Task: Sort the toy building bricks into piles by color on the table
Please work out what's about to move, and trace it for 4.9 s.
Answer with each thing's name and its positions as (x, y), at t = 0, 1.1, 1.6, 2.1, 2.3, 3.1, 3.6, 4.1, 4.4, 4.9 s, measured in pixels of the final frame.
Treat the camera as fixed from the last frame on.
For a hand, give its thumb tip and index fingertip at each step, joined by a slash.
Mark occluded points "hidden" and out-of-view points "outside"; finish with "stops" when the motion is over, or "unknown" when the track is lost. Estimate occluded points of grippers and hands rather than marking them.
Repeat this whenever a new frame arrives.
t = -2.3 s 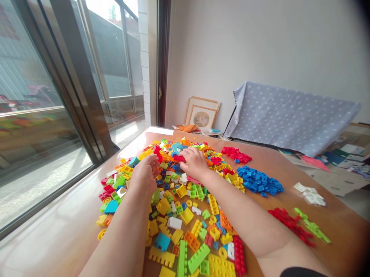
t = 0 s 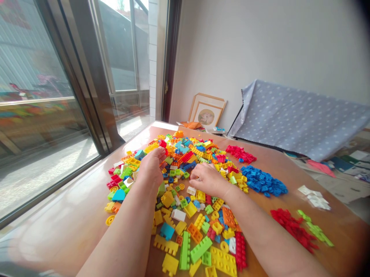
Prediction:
left hand: (164, 148)/(164, 150) (165, 152)/(172, 151) (155, 148)/(159, 150) (146, 147)/(149, 149) (134, 147)/(140, 147) (135, 147)/(140, 148) (137, 148)/(143, 148) (136, 148)/(149, 145) (137, 146)/(158, 143) (136, 144)/(152, 144)
right hand: (192, 180)/(194, 183) (175, 161)/(176, 163) (195, 175)/(189, 176) (183, 184)/(180, 184) (157, 191)/(151, 183) (192, 182)/(189, 180) (170, 188)/(169, 189) (170, 192)/(170, 192) (170, 187)/(169, 188) (162, 193)/(163, 191)

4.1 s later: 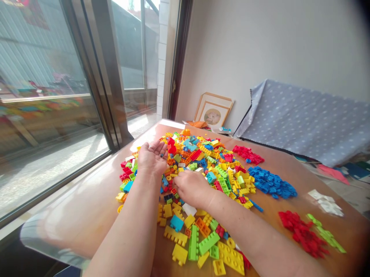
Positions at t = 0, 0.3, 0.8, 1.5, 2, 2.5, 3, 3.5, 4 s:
left hand: (147, 143)/(160, 141) (149, 141)/(168, 140) (148, 139)/(163, 140) (153, 143)/(161, 144) (159, 143)/(165, 144) unknown
right hand: (179, 186)/(179, 187) (179, 182)/(177, 183) (172, 187)/(172, 185) (170, 187)/(172, 185) (179, 166)/(177, 164) (178, 160)/(176, 161) (166, 187)/(171, 188) (173, 182)/(174, 181) (180, 201)/(177, 203)

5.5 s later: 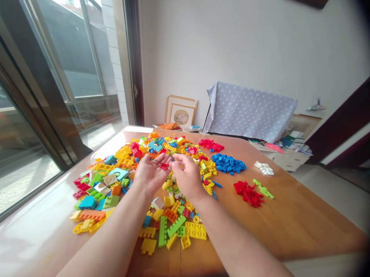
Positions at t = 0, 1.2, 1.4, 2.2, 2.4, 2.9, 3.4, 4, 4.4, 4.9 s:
handful of small red bricks: (164, 166) (245, 187) (271, 197) hidden hidden hidden hidden hidden hidden hidden
left hand: (149, 154)/(164, 152) (162, 150)/(181, 151) (160, 148)/(179, 151) (144, 144)/(166, 147) (133, 142)/(159, 144) (108, 140)/(136, 142) (92, 144)/(117, 143) (116, 140)/(129, 143) (110, 138)/(123, 140) (86, 142)/(100, 149)
right hand: (173, 164)/(172, 158) (254, 183)/(247, 179) (285, 194)/(272, 188) (288, 195)/(273, 187) (292, 197)/(277, 187) (278, 195)/(280, 190) (229, 165)/(229, 161) (199, 175)/(195, 170) stops

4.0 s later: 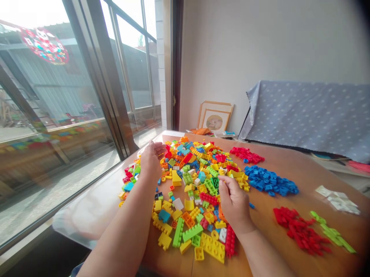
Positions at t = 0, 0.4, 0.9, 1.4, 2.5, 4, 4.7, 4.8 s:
left hand: (152, 141)/(161, 145) (149, 139)/(157, 141) (134, 141)/(141, 147) (151, 171)/(151, 177) (166, 183)/(167, 182) (162, 170)/(160, 172) (163, 169)/(165, 168) (147, 167)/(150, 166)
right hand: (222, 184)/(219, 179) (220, 185)/(216, 180) (220, 185)/(217, 180) (219, 186)/(215, 180) (220, 184)/(216, 180) (216, 181)/(211, 180) (219, 180)/(215, 183) (217, 180)/(214, 183)

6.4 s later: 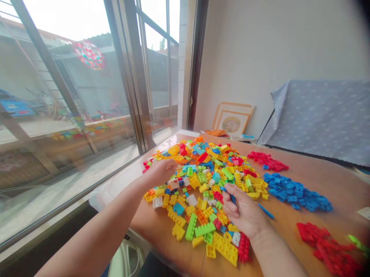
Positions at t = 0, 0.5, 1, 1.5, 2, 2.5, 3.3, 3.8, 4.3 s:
handful of small blue bricks: (232, 198) (231, 192) (228, 193) (218, 200) (225, 197) (226, 191) (226, 193) (225, 192) (222, 196)
left hand: (176, 170)/(177, 171) (166, 180)/(164, 180) (170, 178)/(170, 177) (214, 184)/(211, 184) (167, 182)/(169, 184) (169, 188)/(167, 188) (167, 183)/(165, 186) (168, 189)/(167, 184) unknown
right hand: (227, 187)/(228, 191) (230, 187)/(229, 187) (228, 186)/(224, 182) (218, 189)/(211, 188) (224, 189)/(221, 187) (235, 179)/(226, 180) (236, 179)/(226, 181) (236, 180)/(224, 180) (232, 182)/(222, 182)

